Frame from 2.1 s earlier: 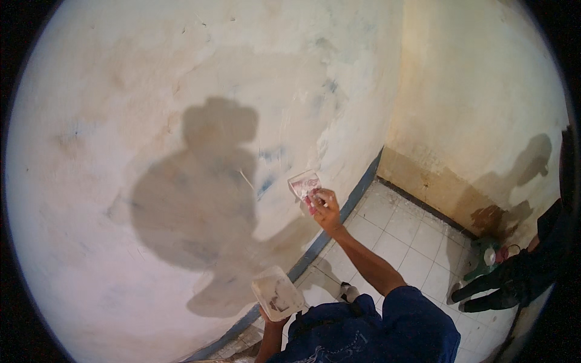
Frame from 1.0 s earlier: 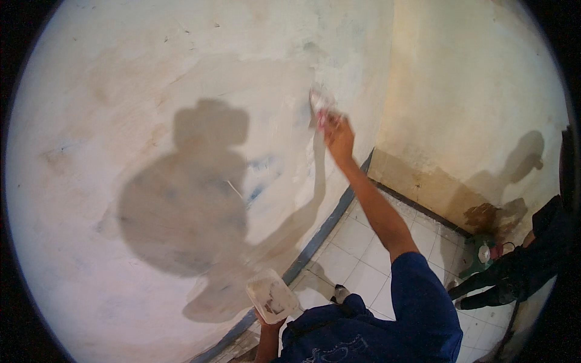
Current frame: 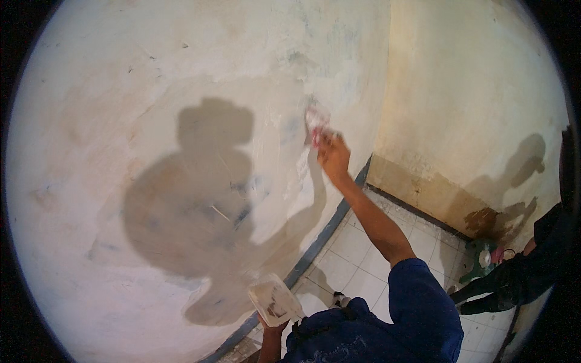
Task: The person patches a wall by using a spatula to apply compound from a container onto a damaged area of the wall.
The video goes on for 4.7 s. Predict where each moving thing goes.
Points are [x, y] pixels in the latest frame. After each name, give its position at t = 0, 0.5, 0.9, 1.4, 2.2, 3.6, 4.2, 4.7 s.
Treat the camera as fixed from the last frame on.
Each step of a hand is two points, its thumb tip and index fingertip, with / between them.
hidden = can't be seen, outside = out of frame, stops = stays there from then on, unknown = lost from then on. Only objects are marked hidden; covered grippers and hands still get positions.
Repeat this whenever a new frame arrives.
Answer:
red plastic putty spatula: [317, 123] [315, 124] [315, 119] [322, 111] [307, 170] [319, 130] [309, 160] [316, 134]
left hand: [296, 309]/[276, 294] [302, 306]/[280, 289] [292, 307]/[277, 290] [301, 309]/[284, 292] [299, 309]/[280, 292] [295, 309]/[275, 295] [294, 307]/[272, 290] [274, 307]/[273, 290]
right hand: [323, 149]/[320, 136] [329, 150]/[320, 134] [318, 152]/[317, 138] [326, 137]/[324, 125] [316, 186]/[312, 177] [326, 153]/[323, 142] [312, 176]/[309, 166] [321, 155]/[320, 143]

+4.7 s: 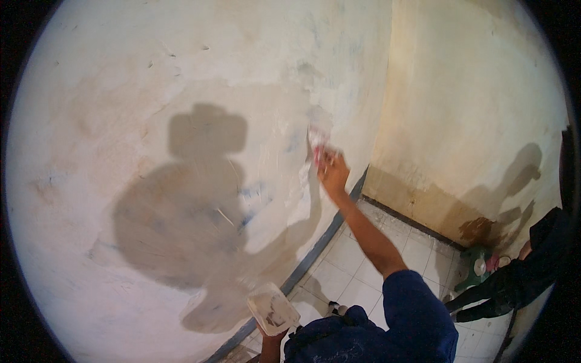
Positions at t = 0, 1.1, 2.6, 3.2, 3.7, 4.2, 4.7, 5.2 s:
red plastic putty spatula: [319, 142] [300, 96] [288, 160] [272, 140] [281, 187] [268, 238] [251, 199] [255, 219]
rectangular plastic container of compound: [273, 309] [262, 314] [254, 320] stops
left hand: [273, 318]/[271, 301] [278, 322]/[264, 308] [281, 329]/[261, 314] [278, 329]/[261, 316] [275, 327]/[262, 314] [264, 326]/[257, 314] [267, 329]/[257, 312] [269, 330]/[261, 315]
right hand: [323, 164]/[322, 152] [312, 125]/[304, 102] [300, 182]/[292, 166] [288, 172]/[276, 154] [285, 213]/[279, 200] [272, 249]/[269, 245] [257, 217]/[248, 207] [259, 236]/[253, 227]

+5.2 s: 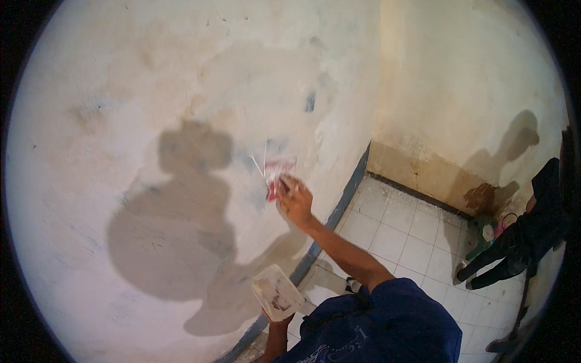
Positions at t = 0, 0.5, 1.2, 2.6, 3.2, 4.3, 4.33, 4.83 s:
red plastic putty spatula: [280, 174] [274, 144] [326, 115] [311, 118] [312, 63] [315, 112] [317, 104] [327, 103]
rectangular plastic container of compound: [277, 293] [278, 293] [277, 292] [294, 289] [283, 296] [283, 299] [284, 298] [291, 296]
right hand: [284, 193]/[278, 182] [286, 173]/[278, 161] [327, 137]/[326, 121] [316, 99]/[316, 115] [328, 48]/[327, 66] [320, 96]/[323, 101] [318, 87]/[322, 92] [330, 83]/[332, 94]

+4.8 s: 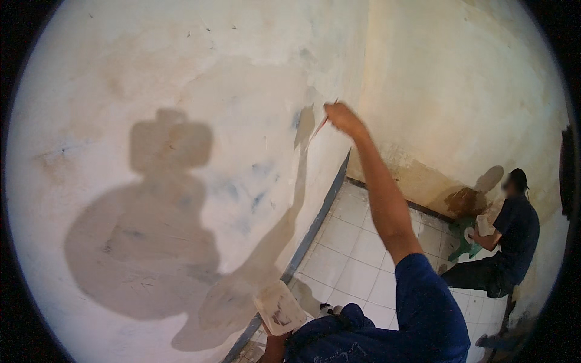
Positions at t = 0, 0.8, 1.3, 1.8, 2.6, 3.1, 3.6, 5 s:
red plastic putty spatula: [320, 125] [321, 149] [287, 139] [286, 200] [316, 175] [270, 139] [314, 167] [329, 95]
right hand: [325, 105]/[327, 116] [319, 130]/[324, 143] [294, 122]/[296, 128] [299, 180]/[307, 183] [310, 158]/[316, 167] [281, 120]/[284, 128] [318, 143]/[322, 160] [332, 80]/[338, 90]

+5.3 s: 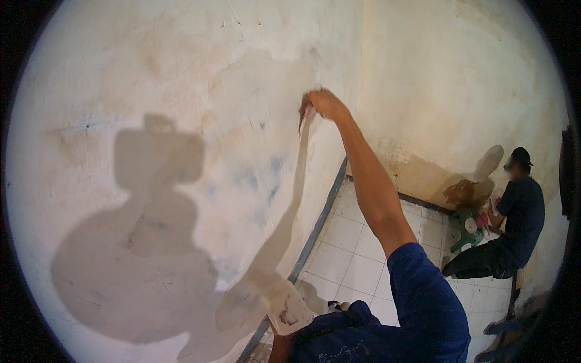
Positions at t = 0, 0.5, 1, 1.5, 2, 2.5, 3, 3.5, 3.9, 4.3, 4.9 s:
red plastic putty spatula: [307, 116] [325, 120] [330, 60] [294, 110] [335, 101] [333, 60] [305, 180] [304, 147] [338, 129] [311, 193] [322, 154]
left hand: [278, 309]/[286, 297] [278, 308]/[286, 297] [280, 309]/[289, 298] [278, 310]/[287, 298] [276, 313]/[286, 301] [275, 312]/[286, 301] [273, 311]/[285, 300] [271, 309]/[284, 298] [270, 307]/[283, 297] [270, 306]/[284, 296] [265, 310]/[279, 299]
right hand: [308, 98]/[311, 108] [328, 102]/[332, 113] [344, 44]/[347, 56] [303, 86]/[306, 96] [338, 84]/[343, 94] [346, 48]/[348, 58] [310, 164]/[313, 174] [315, 123]/[316, 139] [349, 117]/[345, 132] [318, 179]/[318, 190] [319, 144]/[319, 160]

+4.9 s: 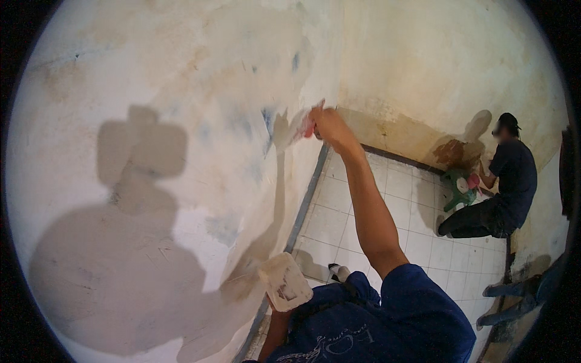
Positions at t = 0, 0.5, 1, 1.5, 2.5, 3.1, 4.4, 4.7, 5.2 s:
red plastic putty spatula: [304, 128] [285, 152] [309, 133] [289, 161] [304, 101] [265, 55] [254, 89] [229, 20] [360, 141]
right hand: [300, 117]/[302, 134] [291, 136]/[294, 145] [310, 123]/[310, 137] [297, 143]/[298, 156] [309, 84]/[312, 101] [272, 28]/[276, 45] [265, 64]/[265, 75] outside/[232, 10] [361, 136]/[351, 143]

